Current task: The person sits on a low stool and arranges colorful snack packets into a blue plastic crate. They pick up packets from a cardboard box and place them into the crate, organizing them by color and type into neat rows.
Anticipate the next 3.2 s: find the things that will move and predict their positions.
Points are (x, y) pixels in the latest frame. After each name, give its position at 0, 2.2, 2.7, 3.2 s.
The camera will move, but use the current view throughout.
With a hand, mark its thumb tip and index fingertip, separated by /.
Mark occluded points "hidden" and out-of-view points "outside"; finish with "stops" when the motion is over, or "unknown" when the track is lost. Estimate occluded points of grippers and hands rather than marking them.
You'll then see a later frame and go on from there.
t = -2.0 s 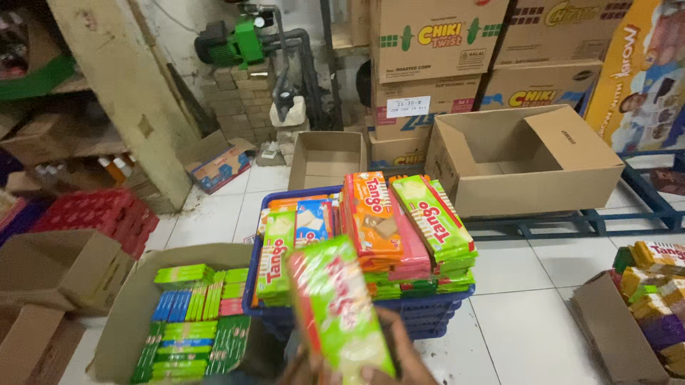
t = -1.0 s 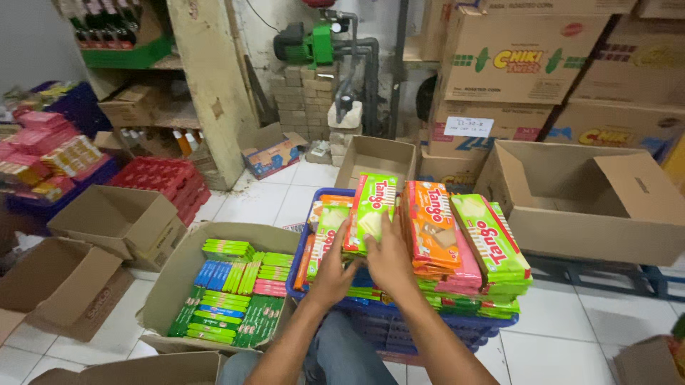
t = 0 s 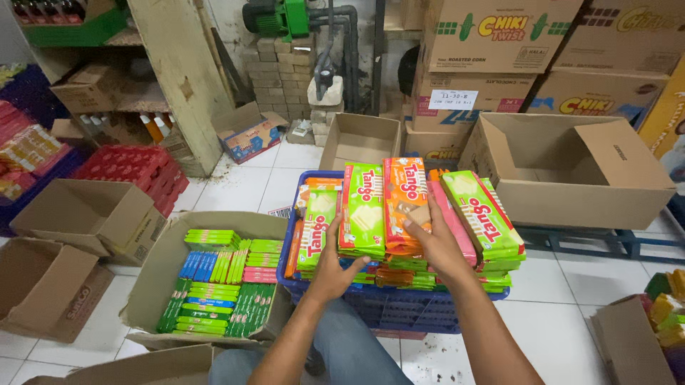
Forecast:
stack of green Tango wafer packets: (211, 237) (196, 243) (207, 311) (440, 332)
left hand: (371, 258)/(342, 212) (210, 258)/(209, 243) (174, 316)/(199, 311) outside

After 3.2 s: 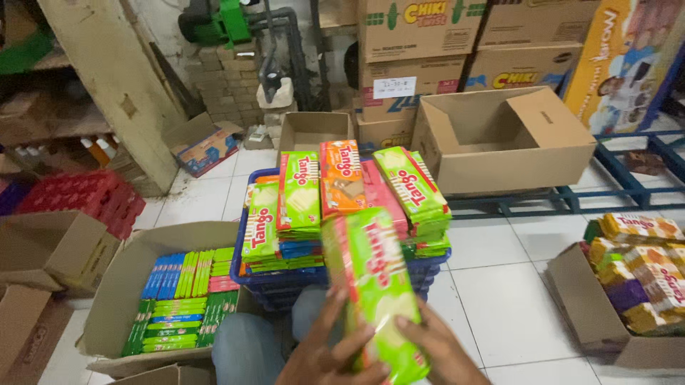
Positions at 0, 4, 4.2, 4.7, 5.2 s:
stack of green Tango wafer packets: (375, 294) (393, 174) stops
left hand: (366, 356)/(378, 365) (243, 276)/(246, 283) (247, 255)/(249, 259) (306, 219)/(305, 193) (292, 214)/(297, 193)

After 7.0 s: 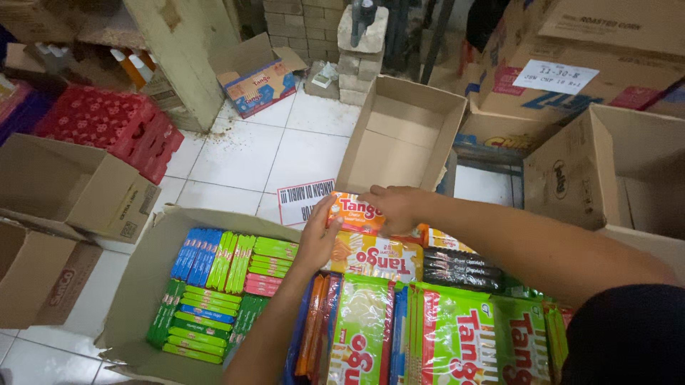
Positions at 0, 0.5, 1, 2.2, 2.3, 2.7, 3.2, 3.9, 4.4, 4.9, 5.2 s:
stack of green Tango wafer packets: (455, 342) (455, 342) (455, 342) (432, 176) (463, 154) (491, 174) (468, 222) (453, 233) (467, 231) (467, 226) (467, 226)
stack of green Tango wafer packets: (609, 372) (609, 372) (609, 372) (609, 372) (609, 372) (609, 372) (609, 372) (609, 372) (609, 372) outside (601, 380)
left hand: (339, 220)/(335, 196) (340, 229)/(337, 204) (451, 306)/(446, 251) (377, 171)/(359, 181) (422, 155)/(394, 153) (460, 172)/(437, 154) (454, 215)/(436, 194) (432, 234)/(436, 200) (446, 232)/(449, 198) (504, 338)/(505, 307) (512, 360)/(522, 315)
right hand: (381, 235)/(363, 200) (416, 205)/(399, 184) outside/(656, 314) outside outside/(680, 203) (558, 185)/(566, 170) (517, 234)/(526, 214) (504, 254)/(482, 214) (518, 231)/(505, 207) outside/(650, 329) outside/(636, 384)

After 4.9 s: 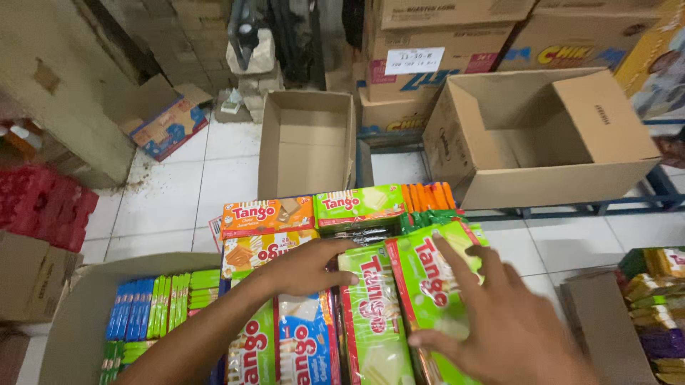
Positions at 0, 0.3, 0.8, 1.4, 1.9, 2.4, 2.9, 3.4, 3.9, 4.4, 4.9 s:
stack of green Tango wafer packets: (441, 294) (436, 282) (410, 208) (353, 209) (353, 222) (357, 227) (356, 231) (357, 231) (346, 242) stops
left hand: (355, 281)/(361, 257) (358, 295)/(369, 258) (349, 249)/(372, 162) (322, 230)/(330, 183) (322, 247)/(332, 201) (321, 253)/(335, 209) (325, 243)/(332, 218) (327, 247)/(330, 212) (295, 212)/(301, 193) outside/(217, 338) outside/(217, 352)
right hand: (410, 337)/(440, 236) (410, 374)/(442, 281) (444, 272)/(415, 183) (396, 220)/(369, 184) (392, 239)/(365, 204) (398, 243)/(363, 216) (398, 243)/(364, 222) (396, 243)/(365, 229) (416, 164)/(414, 165) outside outside/(288, 379)

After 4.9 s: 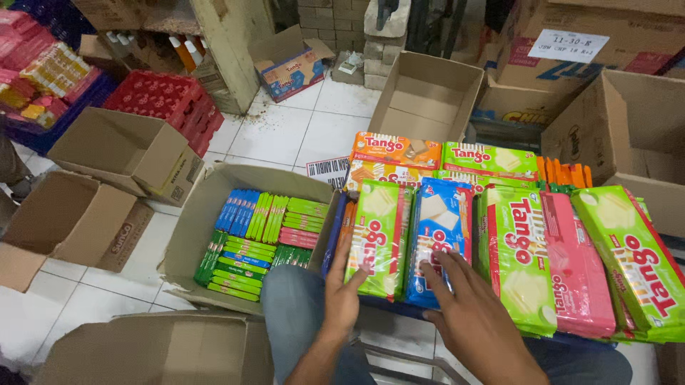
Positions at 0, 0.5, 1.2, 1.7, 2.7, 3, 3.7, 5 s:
green Tango wafer packet: (374, 237) (353, 232) (355, 155) (378, 226) (389, 239) stops
stack of green Tango wafer packets: (518, 259) (518, 259) (518, 259) (518, 259) (527, 248) (555, 222) (349, 149) (366, 143)
left hand: (367, 266)/(350, 233) (342, 260)/(326, 230) (343, 169)/(335, 152) (360, 244)/(351, 211) (436, 293)/(433, 248) (452, 291)/(451, 256) (338, 142)/(334, 136) (364, 141)/(367, 139)
right hand: (428, 316)/(424, 265) (424, 316)/(425, 264) (423, 318)/(425, 267) (435, 315)/(443, 267) (551, 293)/(574, 259) (593, 288)/(620, 252) (406, 275)/(415, 236) (409, 280)/(415, 241)

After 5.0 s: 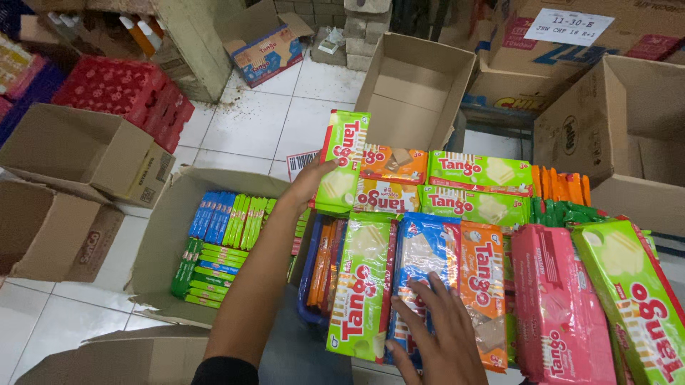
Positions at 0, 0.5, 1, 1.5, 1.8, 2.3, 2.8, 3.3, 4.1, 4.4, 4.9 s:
stack of green Tango wafer packets: (341, 160) (339, 164) (338, 166) (335, 173) (335, 173) (335, 173) (335, 173) (335, 173) (340, 171) (341, 163) (341, 164)
stack of blue Tango wafer packets: (425, 278) (425, 278) (425, 278) (430, 293) (440, 300) (444, 202) (399, 140) (406, 142) (398, 135) (379, 166) (380, 167)
left hand: (339, 163)/(343, 156) (336, 170)/(340, 166) (309, 180)/(299, 168) (370, 329)/(366, 292) (409, 355)/(398, 290) (414, 282)/(386, 218) (404, 327)/(364, 254) (375, 197)/(338, 169) (352, 114)/(333, 99) (358, 165)/(330, 138) (357, 171)/(334, 139)
right hand: (388, 344)/(394, 300) (388, 356)/(396, 306) (378, 373)/(392, 310) (416, 370)/(411, 331) outside/(439, 359) (455, 223)/(488, 175) (400, 138)/(418, 126) (408, 151)/(406, 150) (388, 127)/(415, 119) (370, 160)/(399, 155) (381, 156)/(404, 150)

